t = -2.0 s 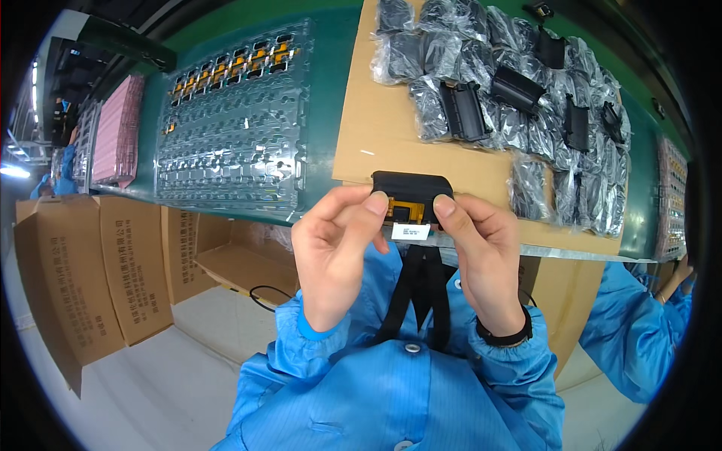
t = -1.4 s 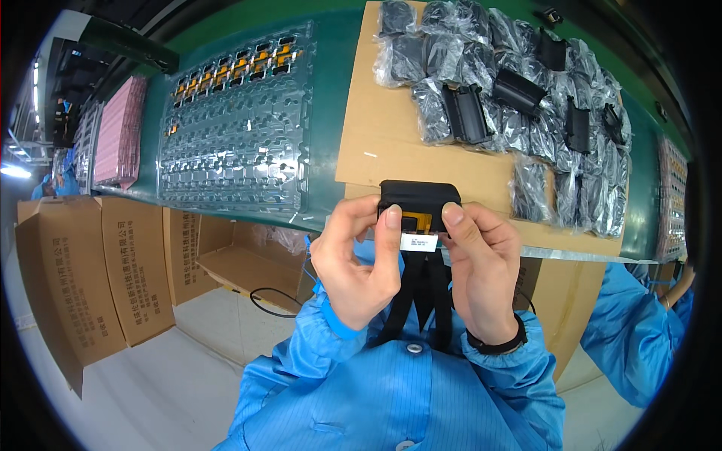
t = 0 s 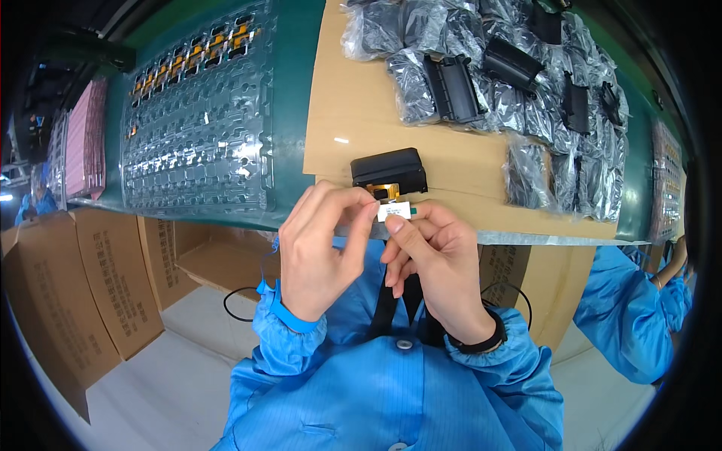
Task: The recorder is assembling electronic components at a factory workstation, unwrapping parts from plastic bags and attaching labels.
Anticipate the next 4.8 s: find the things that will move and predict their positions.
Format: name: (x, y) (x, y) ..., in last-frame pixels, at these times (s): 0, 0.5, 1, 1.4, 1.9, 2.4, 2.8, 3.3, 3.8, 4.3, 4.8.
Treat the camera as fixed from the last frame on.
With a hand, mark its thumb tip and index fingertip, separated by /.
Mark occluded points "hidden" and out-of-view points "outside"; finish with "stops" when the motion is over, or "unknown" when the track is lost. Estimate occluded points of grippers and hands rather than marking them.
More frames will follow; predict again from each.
black plastic housing: (388, 170) (388, 170) (388, 170) (388, 170) (388, 170) (388, 170) (385, 171) (392, 186) (401, 189) (394, 192) (388, 192)
left hand: (372, 206)/(367, 200) (368, 214)/(366, 212) (381, 207)/(390, 194) (386, 205)/(393, 197) (228, 244)/(230, 239) (239, 249)/(236, 243) (360, 187)/(350, 165) (344, 200)/(363, 176) (360, 213)/(370, 186) (387, 213)/(367, 173) (374, 211)/(343, 163)
right hand: (397, 216)/(390, 225) (395, 220)/(394, 235) (396, 221)/(396, 229) (396, 218)/(398, 228) (398, 213)/(397, 227) (410, 224)/(415, 244) (447, 233)/(457, 231) (421, 244)/(411, 228) (435, 219)/(440, 207) (437, 213)/(451, 195) (416, 214)/(401, 207)

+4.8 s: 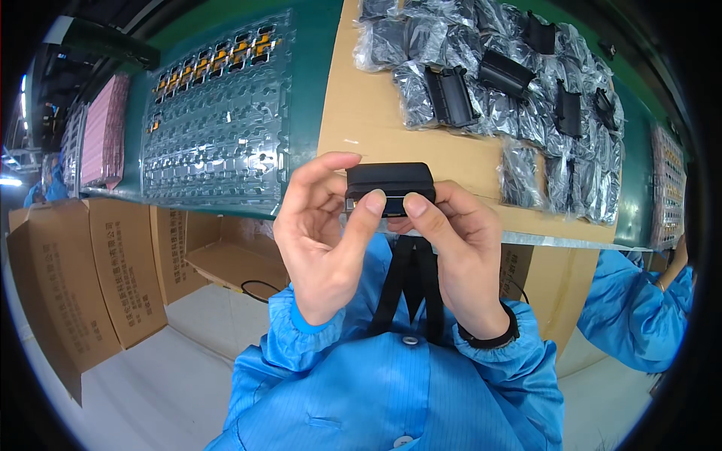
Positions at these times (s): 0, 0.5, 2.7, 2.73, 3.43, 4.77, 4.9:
black plastic housing: hidden hidden (557, 19) (542, 6) (333, 271) hidden hidden
left hand: (376, 199)/(351, 156) (371, 196)/(354, 158) (152, 175)/(151, 167) (149, 177)/(148, 168) (360, 283)/(329, 216) (290, 166)/(280, 151) (294, 167)/(284, 152)
right hand: (413, 202)/(401, 198) (415, 195)/(404, 198) (555, 20)/(565, 26) (552, 12)/(564, 21) (368, 316)/(360, 283) (443, 206)/(445, 205) (445, 209)/(448, 207)

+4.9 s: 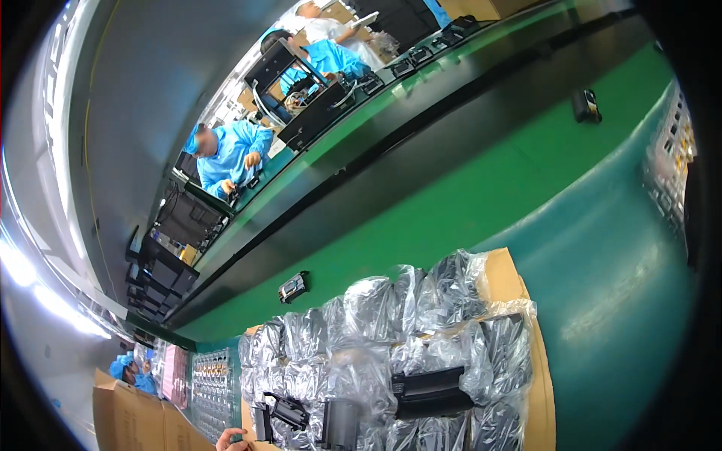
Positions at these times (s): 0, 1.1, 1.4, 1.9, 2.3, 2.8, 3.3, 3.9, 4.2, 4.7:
black plastic housing: hidden outside outside (219, 450) outside stops
small display with orange flex cable and white label: (192, 391) (192, 391) (192, 391) (192, 391) (201, 387) (192, 380) outside outside stops
left hand: (241, 441)/(243, 431) (251, 443)/(252, 436) (246, 444)/(255, 438) (217, 446)/(221, 434) (204, 384)/(204, 383) (196, 381)/(194, 382) outside outside outside outside
right hand: (474, 434)/(481, 429) outside outside outside outside outside/(284, 450) outside outside outside outside

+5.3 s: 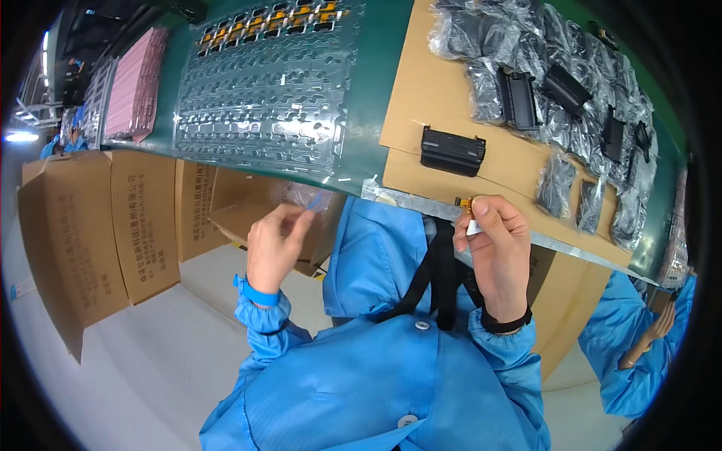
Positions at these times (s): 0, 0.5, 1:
small display with orange flex cable and white label: (469, 214) (507, 226) (513, 226)
left hand: (310, 218)/(301, 212) (460, 166)/(466, 124) (463, 156)/(464, 145)
right hand: (485, 203)/(470, 207) (519, 212)/(501, 214) (505, 224)/(483, 212)

